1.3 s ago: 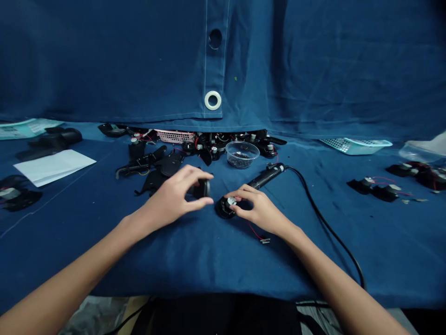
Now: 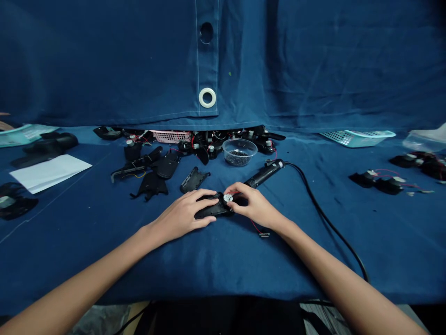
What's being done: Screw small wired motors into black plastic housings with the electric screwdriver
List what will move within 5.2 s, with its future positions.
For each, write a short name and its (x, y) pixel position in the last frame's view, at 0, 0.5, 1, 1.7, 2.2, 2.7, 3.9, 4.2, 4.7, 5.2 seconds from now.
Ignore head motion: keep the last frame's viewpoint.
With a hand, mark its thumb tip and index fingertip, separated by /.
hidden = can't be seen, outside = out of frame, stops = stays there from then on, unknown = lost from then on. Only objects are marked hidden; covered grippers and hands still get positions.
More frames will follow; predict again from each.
left hand: (214, 219)/(221, 202) (217, 216)/(223, 202) (215, 217)/(223, 204) (201, 213)/(221, 207) stops
right hand: (230, 203)/(225, 196) (230, 203)/(225, 196) (225, 216)/(219, 191) (226, 204)/(222, 198) (226, 209)/(220, 195) (224, 216)/(218, 191) (222, 213)/(216, 192) (221, 214)/(216, 192) (221, 214)/(216, 193) (235, 194)/(231, 180)

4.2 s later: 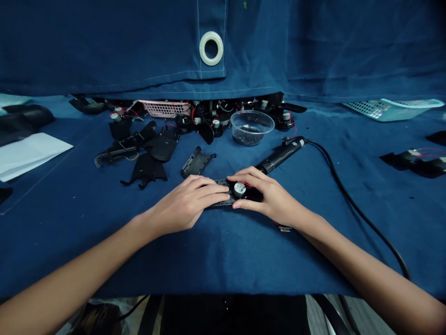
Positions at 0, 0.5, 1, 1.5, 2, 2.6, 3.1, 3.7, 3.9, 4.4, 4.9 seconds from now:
small motor with red wires: (240, 189) (240, 189) (240, 191) (240, 189) (240, 191) (239, 191) (240, 192) (232, 195) (231, 194) (230, 194) (237, 189)
oval black plastic housing: (223, 195) (224, 196) (226, 196) (224, 196) (225, 198) (225, 197) (219, 200) (257, 202) (255, 200) (248, 201) (243, 197)
black corded electric screwdriver: (280, 154) (280, 154) (280, 154) (280, 154) (280, 154) (280, 154) (281, 156) (304, 150) (298, 156) stops
left hand: (206, 202)/(230, 197) (207, 201)/(231, 197) (206, 202)/(233, 198) (207, 202)/(231, 199) (207, 201)/(232, 199) (212, 208)/(230, 199) (244, 198)/(251, 190) (244, 211)/(236, 176) (240, 216)/(243, 185) (237, 215)/(238, 184) (230, 213)/(237, 187)
right hand: (234, 207)/(226, 180) (234, 208)/(226, 181) (253, 184)/(248, 165) (238, 194)/(232, 189) (238, 198)/(231, 185) (232, 209)/(226, 182) (260, 154)/(294, 145) (283, 147)/(288, 153) (280, 153)/(310, 150) (258, 214)/(242, 195) (255, 207)/(242, 201)

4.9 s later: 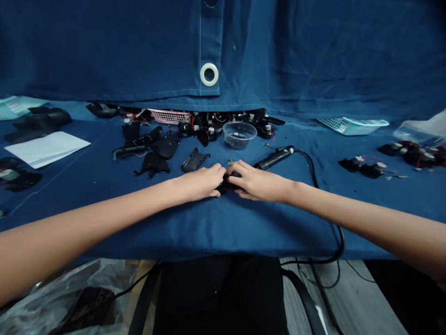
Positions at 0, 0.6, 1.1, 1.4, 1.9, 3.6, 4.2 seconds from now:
oval black plastic housing: (229, 184) (231, 189) (227, 201) (218, 193) (210, 195) (214, 190) (214, 191)
left hand: (219, 196)/(225, 178) (217, 193)/(228, 176) (228, 201)/(219, 185) (220, 202)/(219, 190) (210, 201)/(217, 190) (216, 199)/(222, 189) (215, 199)/(221, 189)
right hand: (237, 191)/(228, 187) (233, 192)/(225, 187) (224, 182)/(214, 179) (224, 183)/(224, 181) (227, 188)/(224, 182) unknown

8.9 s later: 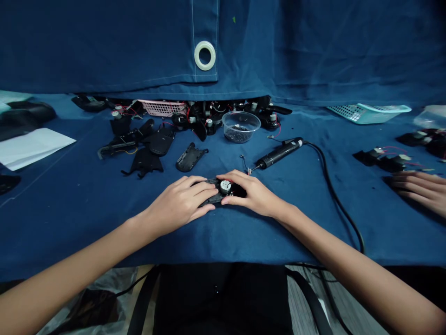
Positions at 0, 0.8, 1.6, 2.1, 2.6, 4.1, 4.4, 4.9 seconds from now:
small motor with red wires: (225, 187) (226, 187) (225, 185) (225, 185) (225, 187) (225, 186) (212, 186) (206, 190)
oval black plastic housing: (213, 195) (211, 195) (211, 193) (210, 193) (211, 193) (206, 197) (229, 203) (222, 200)
left hand: (211, 207)/(218, 193) (197, 202)/(217, 197) (199, 200)/(216, 194) (194, 203)/(215, 195) (195, 202)/(216, 195) (220, 188)/(236, 184) (217, 193)/(213, 184) (214, 209)/(220, 182)
right hand: (223, 204)/(215, 178) (224, 203)/(215, 177) (224, 193)/(220, 178) (223, 192)/(219, 187) (221, 207)/(214, 179) (219, 203)/(218, 170) (232, 192)/(229, 165) (225, 218)/(214, 194)

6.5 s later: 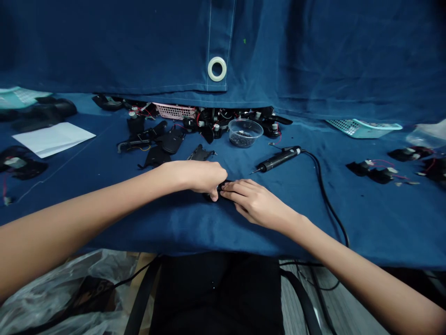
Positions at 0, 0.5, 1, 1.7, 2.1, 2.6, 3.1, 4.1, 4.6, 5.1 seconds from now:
black corded electric screwdriver: (278, 159) (278, 159) (278, 160) (291, 149) (286, 148) stops
right hand: (236, 202)/(219, 195) (234, 206)/(220, 194) (271, 159)/(287, 155) (286, 142)/(281, 151) (282, 140)/(281, 151) stops

